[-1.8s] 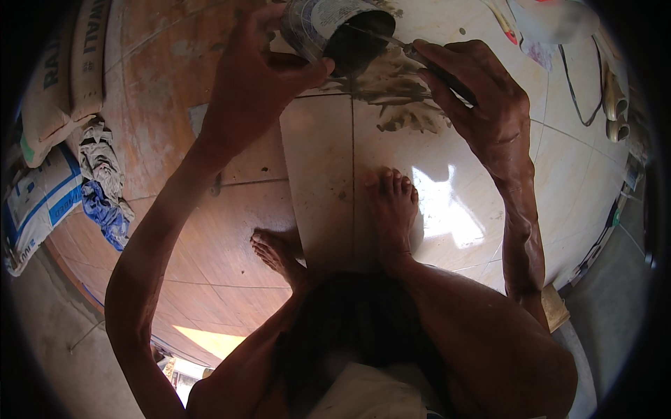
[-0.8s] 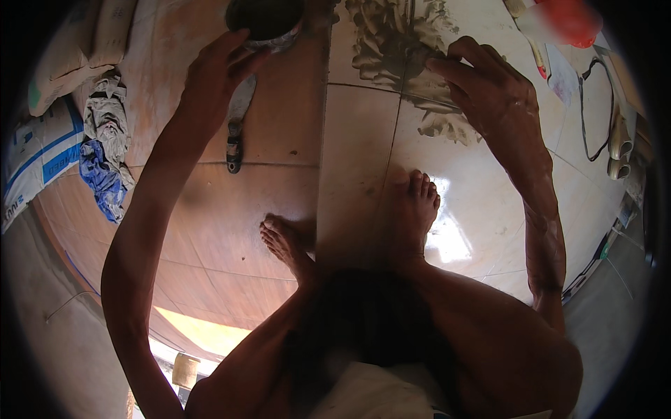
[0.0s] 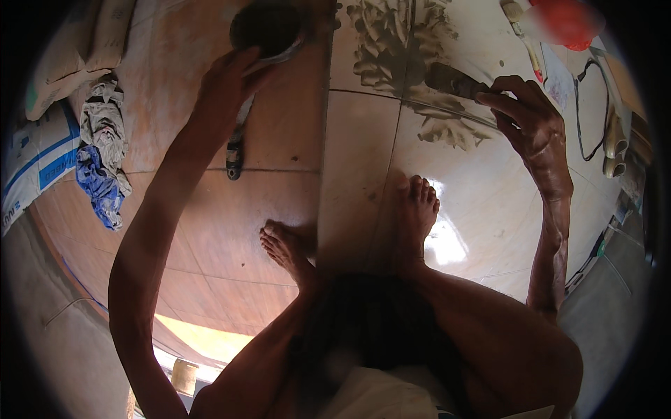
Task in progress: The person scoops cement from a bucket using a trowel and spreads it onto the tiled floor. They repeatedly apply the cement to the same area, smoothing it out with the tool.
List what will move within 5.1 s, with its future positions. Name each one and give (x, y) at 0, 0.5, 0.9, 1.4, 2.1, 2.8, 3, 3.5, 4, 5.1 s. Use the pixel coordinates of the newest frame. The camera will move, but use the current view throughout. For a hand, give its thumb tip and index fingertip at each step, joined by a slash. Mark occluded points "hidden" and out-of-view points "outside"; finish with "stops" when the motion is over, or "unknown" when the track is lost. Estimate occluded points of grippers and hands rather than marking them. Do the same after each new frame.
cement-coated trowel with dark handle: (467, 86) (460, 81) (451, 82) (471, 88) (467, 72) (457, 80) (448, 64) (420, 73) (463, 77) (485, 78)
left hand: (250, 50)/(259, 50) (223, 79)/(224, 73) (215, 92)/(214, 84) (213, 108)/(216, 93) (211, 109)/(214, 96) (216, 115)/(219, 104) (220, 109)/(223, 98) (220, 120)/(224, 111) (223, 123)/(226, 114) (227, 124)/(231, 115)
right hand: (502, 113)/(487, 93) (486, 108)/(475, 89) (482, 110)/(469, 92) (505, 116)/(493, 98) (500, 101)/(489, 82) (491, 108)/(480, 90) (483, 89)/(467, 71) (458, 98)/(440, 81) (497, 101)/(483, 84) (459, 83)/(468, 68)

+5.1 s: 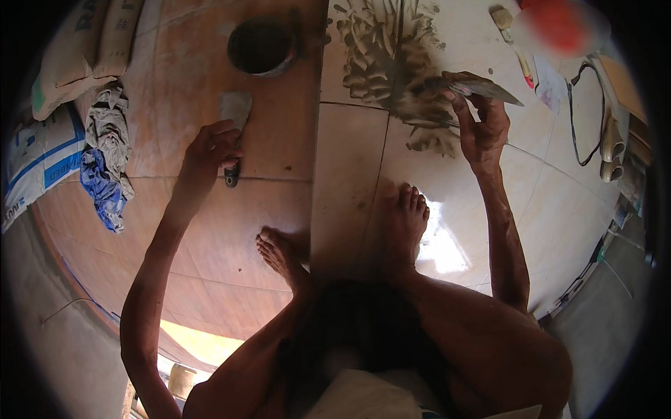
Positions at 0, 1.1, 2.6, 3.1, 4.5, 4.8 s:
cement-coated trowel with dark handle: (472, 87) (465, 105) (461, 110) (443, 92) (432, 91) (387, 16)
left hand: (226, 134)/(230, 125) (227, 134)/(232, 125) (227, 144)/(229, 130) (225, 143)/(228, 128) (228, 148)/(229, 131) (233, 145)/(236, 128)
right hand: (446, 94)/(455, 78) (442, 110)/(451, 93) (490, 130)/(472, 103) (470, 111)/(455, 93) (470, 108)/(448, 88) (432, 31)/(403, 14)

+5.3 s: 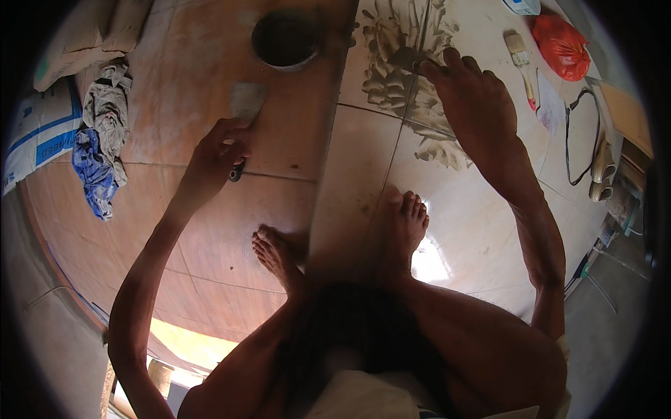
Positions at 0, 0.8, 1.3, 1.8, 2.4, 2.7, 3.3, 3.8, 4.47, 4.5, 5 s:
cement-coated trowel with dark handle: (416, 64) (410, 103) (445, 87) (435, 68) (485, 16) (470, 34) (453, 41) (464, 36) (433, 88) (431, 95) (438, 112)
left hand: (244, 143)/(246, 126) (237, 141)/(239, 127) (242, 137)/(243, 121) (228, 149)/(230, 130) (264, 115)/(268, 95) (248, 123)/(250, 106) (245, 129)/(248, 108) (249, 130)/(250, 110) (246, 129)/(248, 109) (245, 129)/(247, 110) (242, 132)/(245, 114)
right hand: (454, 86)/(430, 65) (446, 128)/(419, 101) (472, 110)/(458, 93) (454, 84)/(441, 66) (499, 33)/(491, 22) (469, 42)/(462, 26) (461, 50)/(462, 44) (472, 45)/(474, 33) (462, 121)/(448, 92) (459, 131)/(444, 101) (472, 144)/(448, 117)

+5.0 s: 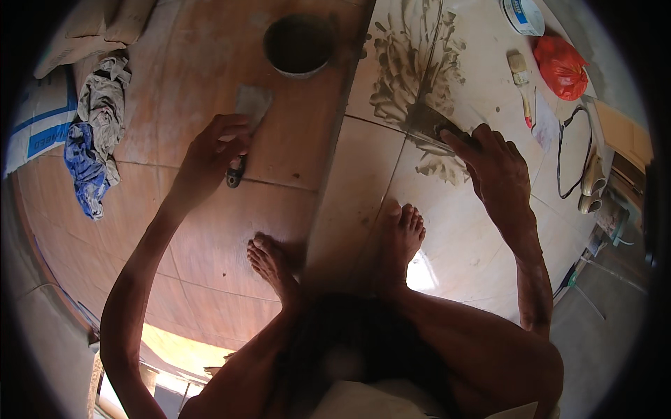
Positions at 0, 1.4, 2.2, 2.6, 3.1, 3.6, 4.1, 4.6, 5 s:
small white and blue tub of cement: (298, 46) (290, 47) (296, 51) (365, 64) (429, 79) (437, 85) (434, 91) (432, 96) (436, 101)
cement-coated trowel with dark handle: (440, 127) (443, 128) (455, 126) (477, 115) (488, 126) stops
left hand: (242, 139)/(245, 120) (268, 52)/(258, 48) (272, 54)/(264, 51) (347, 75)/(312, 39) (418, 106)/(398, 43) (416, 112)/(414, 34) (410, 115)/(414, 31) (410, 119)/(418, 39) (412, 122)/(427, 43)
right hand: (471, 159)/(450, 133) (470, 153)/(454, 134) (476, 151)/(461, 130) (493, 149)/(486, 119) (497, 155)/(495, 128) stops

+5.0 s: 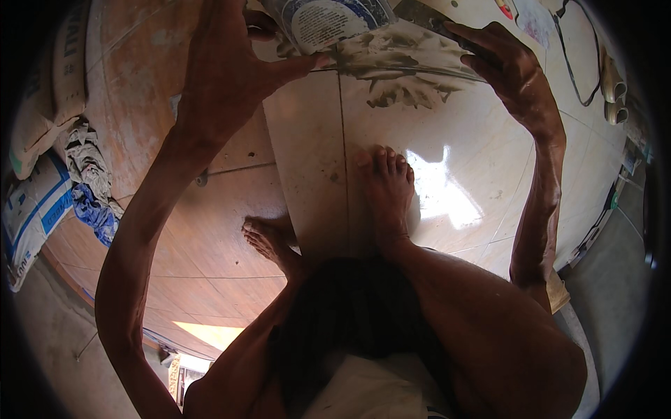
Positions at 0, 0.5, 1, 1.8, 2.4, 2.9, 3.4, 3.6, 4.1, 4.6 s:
small white and blue tub of cement: (331, 20) (335, 24) (338, 30) (342, 36) (339, 41) (336, 43) (241, 22) (201, 31) (184, 55) (193, 50)
cement-coated trowel with dark handle: (440, 24) (442, 24) (442, 23) (444, 24) (442, 25) (441, 26) (415, 33) (418, 43) (400, 32) (421, 29)
left hand: (315, 57)/outside (319, 60)/outside (317, 66)/outside (323, 68)/outside (317, 74)/outside (316, 75)/outside (218, 34)/(201, 14) (179, 45)/(185, 43) (168, 73)/(180, 69) (178, 70)/(187, 66)
right hand: (468, 58)/(450, 26) (470, 58)/(452, 26) (472, 58)/(454, 25) (471, 60)/(460, 29) (469, 58)/(458, 28) (468, 58)/(457, 28) (445, 58)/(436, 27) (434, 60)/(426, 24) (436, 58)/(419, 22) (403, 47)/(406, 25)

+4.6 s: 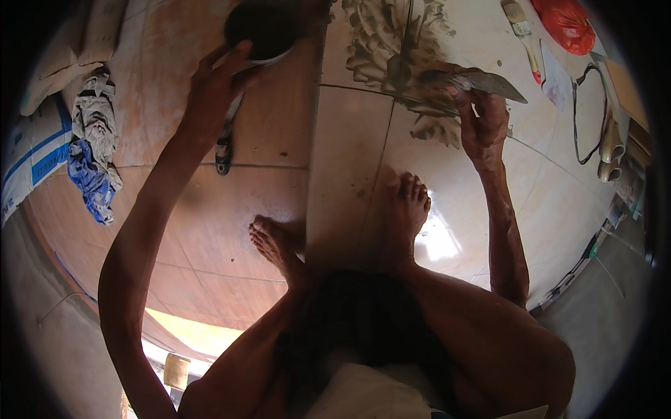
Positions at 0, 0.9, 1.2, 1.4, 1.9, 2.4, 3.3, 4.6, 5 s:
cement-coated trowel with dark handle: (472, 81) (490, 88) (457, 77) (421, 59) (456, 90) (435, 78) (437, 79) (467, 88) (467, 91)
left hand: (239, 46)/(240, 46) (250, 44)/(244, 46) (244, 49)/(239, 51) (241, 49)/(236, 50) (237, 56)/(230, 54) (238, 52)/(234, 52) (242, 53)/(237, 54) stops
right hand: (453, 91)/(461, 74) (461, 96)/(471, 78) (458, 87)/(450, 62) (467, 91)/(438, 63) (496, 119)/(469, 90) (483, 108)/(455, 82) (479, 109)/(453, 84) (449, 92)/(456, 73) (449, 93)/(454, 74)

